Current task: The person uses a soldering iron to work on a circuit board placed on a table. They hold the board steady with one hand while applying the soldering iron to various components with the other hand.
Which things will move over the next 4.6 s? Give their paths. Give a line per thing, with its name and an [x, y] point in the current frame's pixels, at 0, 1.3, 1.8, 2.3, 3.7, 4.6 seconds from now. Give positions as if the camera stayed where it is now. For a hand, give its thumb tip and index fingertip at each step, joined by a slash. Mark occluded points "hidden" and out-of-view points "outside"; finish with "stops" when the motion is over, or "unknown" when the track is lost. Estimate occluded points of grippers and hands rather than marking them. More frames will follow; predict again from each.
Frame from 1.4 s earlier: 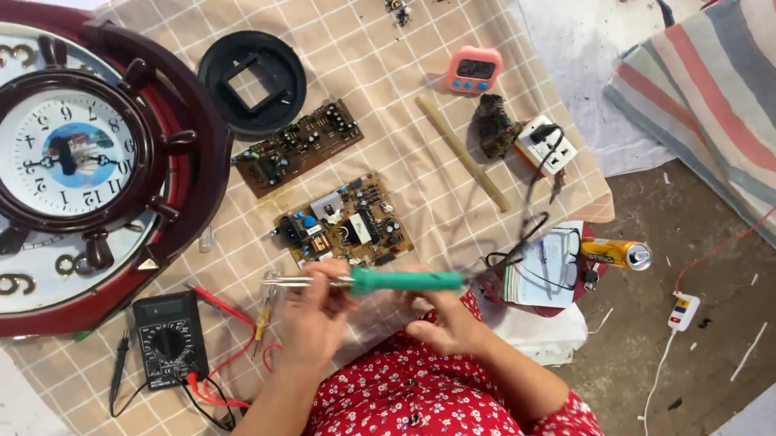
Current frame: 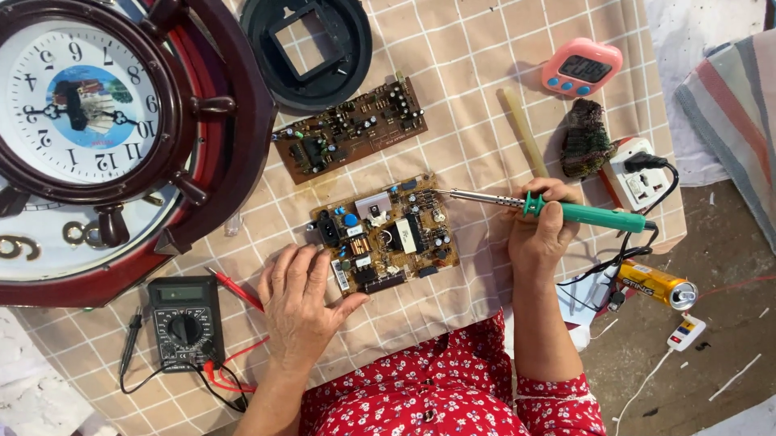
right hand: [552, 201]/[546, 199] [551, 207]/[546, 202] [555, 206]/[550, 202] [553, 207]/[547, 204] [561, 209]/[552, 206] [565, 208]/[556, 205]

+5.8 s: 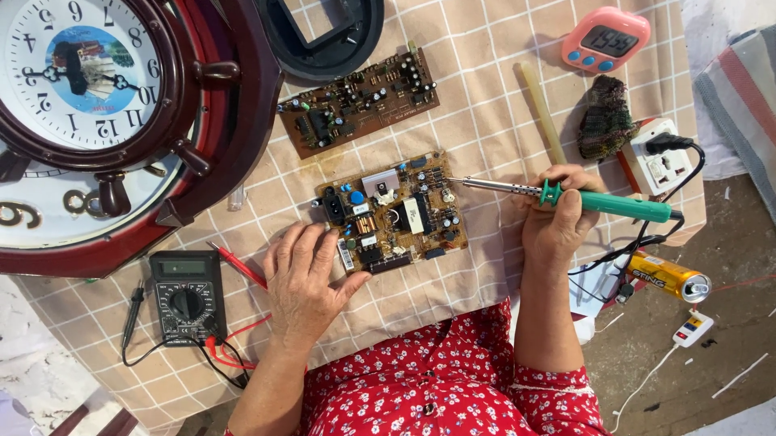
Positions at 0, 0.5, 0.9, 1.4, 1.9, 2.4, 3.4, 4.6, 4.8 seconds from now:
green-handled soldering iron: [560, 196] [566, 197] [561, 196] [561, 196] [568, 198] [565, 198] [572, 201] stops
right hand: [579, 190]/[570, 188] [589, 189]/[576, 189] [582, 189]/[571, 189] [582, 189]/[570, 189] [591, 188]/[578, 189] [588, 187]/[576, 188] [594, 191]/[578, 186] stops

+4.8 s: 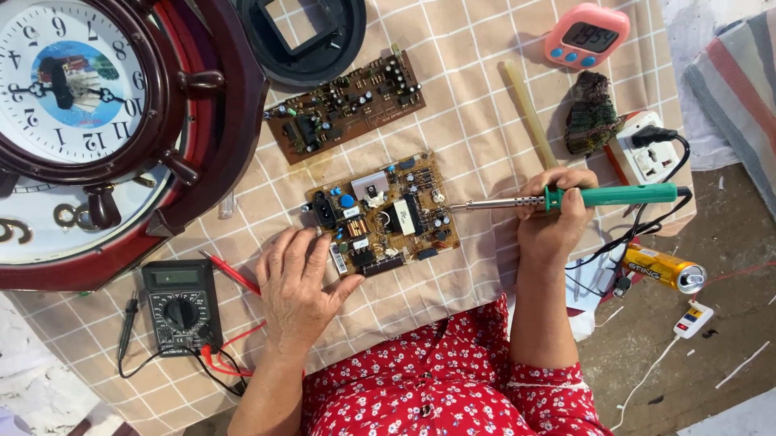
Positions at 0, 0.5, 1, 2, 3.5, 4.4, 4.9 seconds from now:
green-handled soldering iron: [563, 199] [557, 198] [555, 199] [559, 203] [566, 221] [548, 254] [560, 246]
right hand: [582, 187]/[568, 183] [574, 188]/[560, 184] [575, 188]/[558, 184] [575, 193]/[562, 189] [579, 212]/[558, 207] [567, 254]/[549, 241] [580, 242]/[558, 236]

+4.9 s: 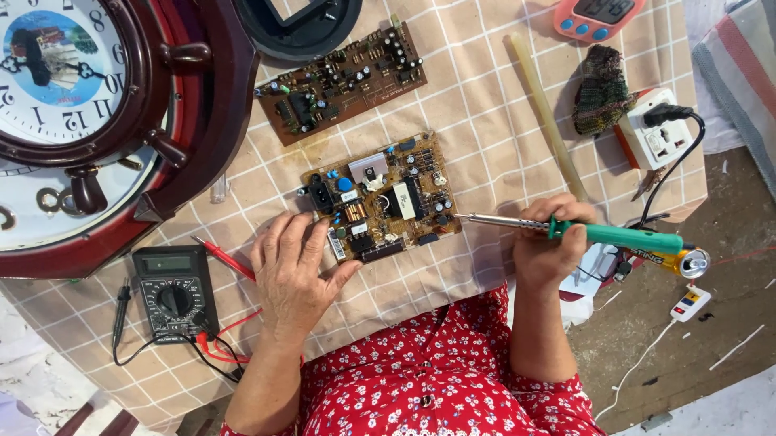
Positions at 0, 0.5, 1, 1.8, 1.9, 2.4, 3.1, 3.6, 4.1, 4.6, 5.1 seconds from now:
green-handled soldering iron: [566, 230] [568, 227] [567, 228] [562, 228] [563, 228] [563, 226] [560, 226] [558, 226] [558, 219] [554, 224] [548, 215]
left hand: [362, 262]/[325, 223] [361, 260]/[326, 221] [360, 260]/[325, 221] [363, 259]/[326, 222] [362, 259]/[327, 221] [363, 260]/[326, 221] [360, 260]/[325, 221] [360, 260]/[325, 222] [361, 263]/[324, 223] [362, 277]/[322, 237] [355, 279]/[322, 244]
right hand: [588, 225]/[565, 219] [588, 222]/[565, 218] [589, 223]/[565, 219] [582, 223]/[561, 219] [582, 224]/[561, 219] [580, 221]/[559, 216] [575, 219]/[553, 216] [571, 217]/[551, 215] [569, 212]/[548, 210] [557, 220]/[541, 211] [551, 210]/[541, 197]

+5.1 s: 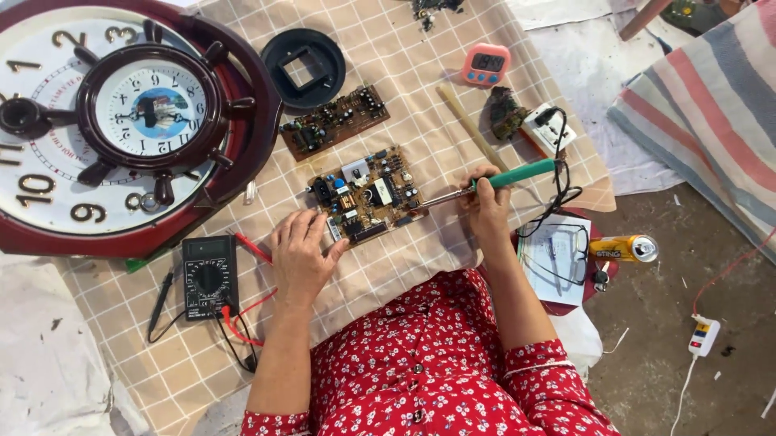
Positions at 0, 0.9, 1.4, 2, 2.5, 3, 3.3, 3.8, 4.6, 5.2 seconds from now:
green-handled soldering iron: [485, 184] [491, 189] [511, 193] [486, 179] [485, 179] [484, 181] [489, 182] [490, 185] [471, 184] [468, 186]
red multimeter probe: [252, 247] [252, 247] [252, 247] [252, 247] [249, 244] [238, 240] stops
left hand: [349, 240]/[324, 215] [349, 232]/[328, 211] [341, 228]/[327, 216] [353, 355]/[388, 347] [295, 240]/[279, 225] [279, 243]/[266, 231] [217, 236]/[217, 223] [316, 225]/[300, 207] [344, 234]/[313, 197] [344, 233]/[315, 197]
right hand: [484, 177]/[478, 174] [490, 184]/[481, 184] [515, 186]/[504, 186] [488, 174]/[483, 172] [485, 175]/[481, 173] [486, 177]/[481, 175] [488, 179]/[485, 176] [493, 179]/[490, 179] [472, 183]/[471, 178] [469, 186]/[469, 182]

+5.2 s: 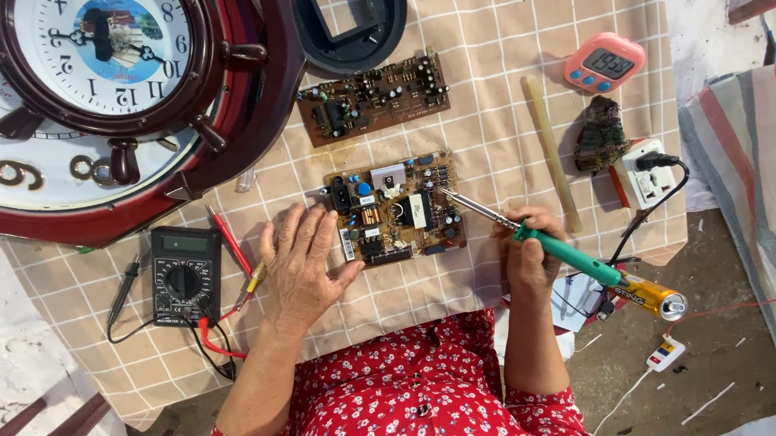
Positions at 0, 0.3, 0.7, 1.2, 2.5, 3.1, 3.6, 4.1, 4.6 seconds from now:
green-handled soldering iron: [531, 236] [524, 239] [510, 244] [540, 231] [553, 197] [562, 207] [548, 201] [548, 200] [544, 206]
right hand: [534, 241]/[531, 228] [523, 243]/[522, 230] [504, 249]/[506, 243] [543, 234]/[543, 225] [561, 197]/[551, 187] [566, 207]/[560, 198] [554, 201]/[550, 192] [555, 200]/[549, 189] [548, 208]/[545, 199]

